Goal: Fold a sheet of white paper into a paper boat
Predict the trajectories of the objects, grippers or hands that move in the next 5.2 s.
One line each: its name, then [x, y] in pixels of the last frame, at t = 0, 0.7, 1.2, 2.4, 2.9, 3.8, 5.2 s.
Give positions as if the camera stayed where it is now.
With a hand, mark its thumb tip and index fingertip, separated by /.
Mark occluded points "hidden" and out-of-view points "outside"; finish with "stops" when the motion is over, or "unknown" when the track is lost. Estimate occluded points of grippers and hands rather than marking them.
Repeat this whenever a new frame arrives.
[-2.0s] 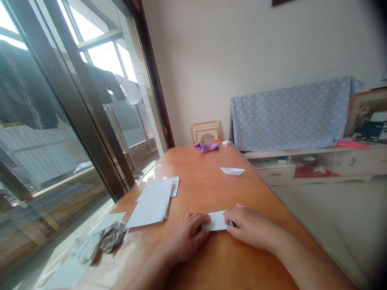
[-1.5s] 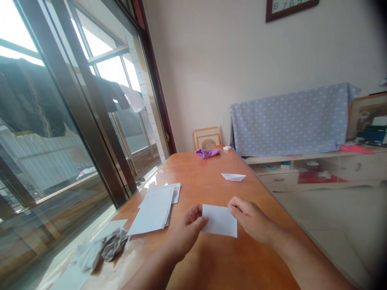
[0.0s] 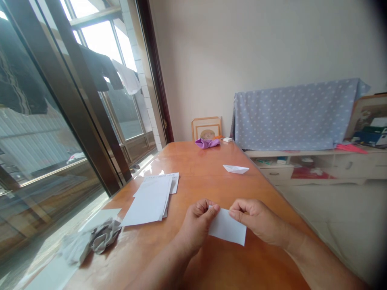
folded white paper sheet: [227, 226] [225, 228] [229, 230] [224, 228] [219, 223] [221, 217] [221, 225]
left hand: [220, 206]/[216, 214] [218, 206]/[215, 216] [217, 204]/[218, 218] [213, 203]/[213, 212] [206, 197]/[209, 208] [214, 205]/[212, 202] [221, 211]/[219, 204]
right hand: [230, 211]/[234, 221] [228, 212]/[229, 220] [231, 212]/[237, 224] [228, 209]/[232, 222] [227, 208]/[228, 218] [223, 215]/[219, 208] [224, 208]/[218, 209]

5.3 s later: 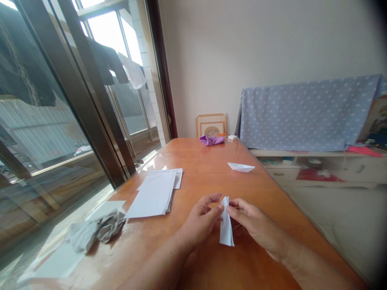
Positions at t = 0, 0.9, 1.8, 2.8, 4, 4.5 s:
folded white paper sheet: [226, 222] [231, 228] [232, 226] [229, 239] [229, 235] [231, 234]
left hand: [224, 206]/[222, 198] [222, 201]/[223, 209] [226, 204]/[228, 208] [230, 214]/[228, 216] [213, 233]/[224, 225] [225, 236]/[224, 222]
right hand: [230, 206]/[222, 205] [230, 205]/[225, 213] [234, 201]/[231, 214] [229, 213]/[226, 208] [234, 219]/[234, 208] [234, 214]/[237, 206]

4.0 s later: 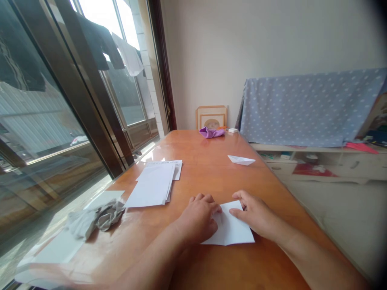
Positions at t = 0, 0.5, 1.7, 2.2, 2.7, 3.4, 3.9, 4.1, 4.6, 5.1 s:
folded white paper sheet: [228, 225] [230, 224] [223, 230] stops
left hand: [212, 223]/[223, 215] [224, 226]/[224, 212] [217, 224]/[219, 209] [217, 224]/[219, 208] [219, 224]/[220, 209] [214, 222]/[221, 210] [201, 214]/[213, 207] [200, 213]/[211, 207] [204, 212]/[211, 207] [213, 214]/[224, 209]
right hand: [233, 210]/[234, 200] [233, 205]/[236, 197] [230, 222]/[230, 232] [228, 223]/[230, 234] [229, 225]/[230, 236] [229, 225]/[229, 236] [229, 225]/[229, 235] [230, 225]/[230, 236] [229, 226]/[232, 238] [231, 229]/[230, 238]

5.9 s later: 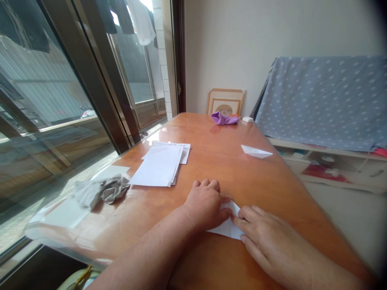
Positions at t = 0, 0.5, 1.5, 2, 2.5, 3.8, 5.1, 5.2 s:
folded white paper sheet: [229, 222] [232, 223] [236, 224] [239, 224] [239, 223] [240, 222] [229, 217] [229, 217]
left hand: [232, 212]/[232, 201] [235, 219]/[231, 203] [235, 221]/[232, 203] [235, 220]/[233, 201] [234, 220]/[232, 203] [235, 219]/[233, 197] [214, 195]/[212, 185] [212, 196]/[213, 183]

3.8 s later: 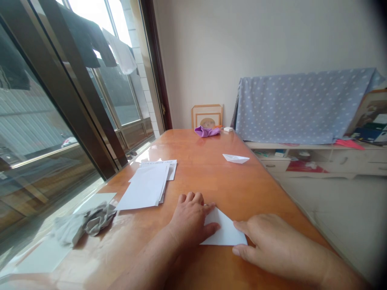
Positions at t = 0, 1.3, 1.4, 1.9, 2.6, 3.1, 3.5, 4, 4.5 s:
folded white paper sheet: [224, 229] [215, 226] [215, 226] [215, 225] [218, 230] stops
left hand: [220, 227]/[217, 206] [199, 207]/[198, 197] [198, 208]/[198, 195] [200, 207]/[202, 197] [206, 211]/[209, 207] [210, 225]/[215, 227] stops
right hand: [239, 248]/[243, 246] [223, 224]/[215, 220] [223, 224]/[215, 220] [223, 225]/[217, 224] [222, 225]/[221, 222] [225, 224]/[221, 217] stops

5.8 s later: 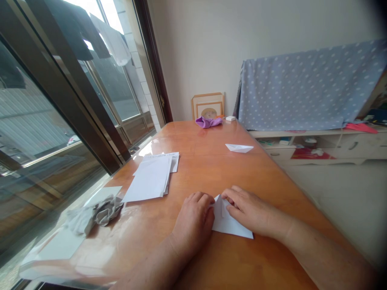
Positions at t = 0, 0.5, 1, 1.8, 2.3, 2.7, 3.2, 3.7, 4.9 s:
left hand: [210, 210]/[215, 206] [209, 208]/[204, 206] [207, 210]/[209, 209] [209, 215]/[215, 215] [204, 206]/[206, 206] [209, 211]/[212, 214] [213, 216]/[215, 219] [205, 212]/[213, 210] [210, 214]/[214, 215]

